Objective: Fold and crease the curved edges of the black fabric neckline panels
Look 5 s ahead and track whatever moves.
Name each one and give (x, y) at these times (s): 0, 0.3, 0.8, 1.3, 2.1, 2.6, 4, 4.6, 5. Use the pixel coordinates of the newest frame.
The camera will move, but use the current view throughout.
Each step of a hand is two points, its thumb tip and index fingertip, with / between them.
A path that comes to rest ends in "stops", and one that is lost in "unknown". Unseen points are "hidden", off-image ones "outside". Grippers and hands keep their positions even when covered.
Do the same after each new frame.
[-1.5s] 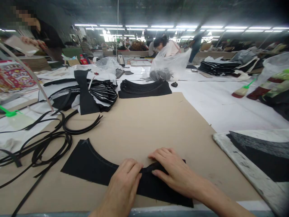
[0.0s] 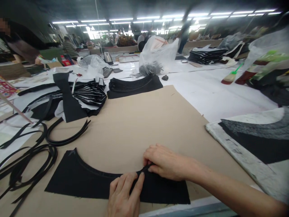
left hand: (132, 188)/(144, 175) (140, 188)/(148, 177) (138, 174)/(144, 167) (139, 173)/(145, 173) (141, 191)/(147, 176) (137, 178)/(144, 167) (150, 198)/(156, 187) (149, 202)/(155, 188) (148, 202)/(154, 188)
right hand: (153, 168)/(147, 168) (151, 169)/(146, 169) (152, 169)/(148, 170) (154, 170)/(151, 174) (154, 172)/(153, 177) (157, 177)/(154, 167) (150, 170)/(154, 171) (150, 175)/(149, 176) (146, 175)/(150, 177)

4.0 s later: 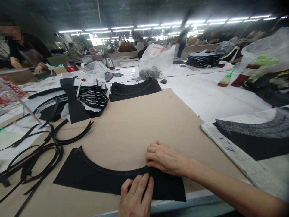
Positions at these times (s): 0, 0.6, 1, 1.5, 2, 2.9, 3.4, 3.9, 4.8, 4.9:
left hand: (147, 189)/(153, 180) (146, 192)/(152, 180) (145, 192)/(151, 180) (145, 191)/(151, 180) (144, 192)/(151, 180) (144, 192)/(151, 180) (145, 193)/(151, 180) (145, 192)/(151, 181) (142, 190)/(150, 183) (138, 183)/(145, 178)
right hand: (148, 164)/(152, 166) (147, 169)/(147, 170) (144, 169)/(148, 171) (143, 165)/(147, 170) (146, 170)/(149, 172) (145, 167)/(144, 169) (144, 169)/(149, 172) (146, 152)/(142, 154) (152, 171)/(149, 175) (155, 177)/(148, 177)

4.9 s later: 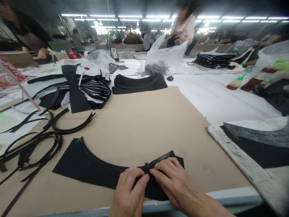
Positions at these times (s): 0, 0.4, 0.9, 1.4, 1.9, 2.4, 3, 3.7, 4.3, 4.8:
black fabric neckline panel: (121, 178) (127, 179) (132, 180) (131, 181) (130, 181) (128, 176) (131, 177) (120, 185) stops
narrow black fabric strip: (159, 162) (159, 162) (162, 159) (160, 157) (147, 148) (133, 144) (145, 148) (161, 164) (156, 165) (156, 165)
left hand: (141, 181)/(148, 176) (155, 166)/(160, 169) (162, 162)/(164, 166) (164, 158)/(165, 163) (150, 144)/(151, 147) (131, 143)/(127, 147) (141, 149)/(141, 153) (131, 180)/(139, 169) (120, 185)/(131, 170) (118, 187)/(133, 173)
right hand: (159, 177)/(152, 176) (179, 171)/(171, 169) (183, 176)/(173, 171) (182, 177)/(172, 168) (181, 176)/(170, 165) (179, 175)/(167, 163) (185, 169)/(172, 158) (169, 163)/(172, 167) (164, 162)/(168, 166) (165, 162)/(167, 165)

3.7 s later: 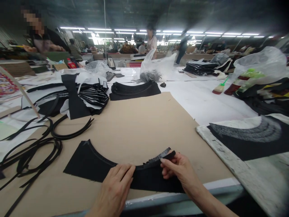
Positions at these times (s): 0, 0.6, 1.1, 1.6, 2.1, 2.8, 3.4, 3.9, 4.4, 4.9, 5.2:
black fabric neckline panel: (128, 177) (128, 177) (128, 177) (128, 177) (128, 177) (128, 177) (128, 177) (128, 177) (119, 178) (121, 179) (122, 179)
narrow black fabric strip: (156, 163) (152, 164) (151, 165) (154, 164) (155, 164) (154, 163) (154, 163) (152, 162) (145, 167) (143, 170) hidden
left hand: (128, 178)/(135, 167) (118, 183)/(128, 169) (116, 186)/(130, 172) (138, 183)/(147, 170) (140, 184)/(149, 170) (141, 184)/(150, 170) unknown
right hand: (161, 159)/(164, 163) (157, 159)/(161, 163) (159, 160)/(160, 162) (159, 158)/(160, 161) (164, 154)/(163, 157) (164, 153)/(164, 156) (167, 154)/(164, 155) (164, 158)/(157, 152) (148, 169)/(145, 163) (148, 171)/(145, 169) (147, 169)/(145, 170)

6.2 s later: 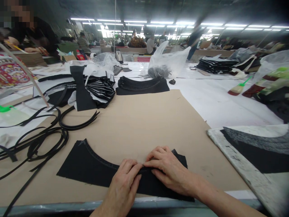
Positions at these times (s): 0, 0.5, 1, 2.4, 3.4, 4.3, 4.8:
left hand: (138, 175)/(145, 167) (137, 175)/(145, 171) (137, 175)/(145, 167) (139, 177)/(150, 168) (141, 177)/(150, 167) (146, 173)/(154, 163) (147, 171)/(157, 167)
right hand: (154, 170)/(142, 169) (154, 173)/(143, 172) (159, 170)/(143, 168) (153, 169)/(155, 175) (157, 167)/(154, 170) (161, 171)/(158, 168) (163, 168)/(159, 170)

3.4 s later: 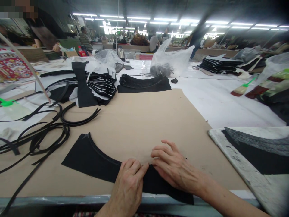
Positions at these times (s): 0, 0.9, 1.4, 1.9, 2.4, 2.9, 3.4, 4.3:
black fabric neckline panel: (127, 175) (127, 175) (128, 176) (126, 176) (126, 176) (127, 177) (131, 179) (133, 177)
left hand: (141, 174)/(150, 165) (146, 170)/(154, 161) (147, 169)/(157, 165) (147, 174)/(157, 165) (143, 171)/(152, 162) (142, 177)/(154, 167) (159, 169)/(167, 167) (155, 172)/(166, 163)
right hand: (158, 164)/(154, 168) (161, 168)/(158, 165) (163, 166)/(159, 168) (164, 167)/(158, 168) (166, 171)/(159, 169) (167, 171)/(162, 166) (172, 168)/(169, 166) (176, 166)/(172, 166)

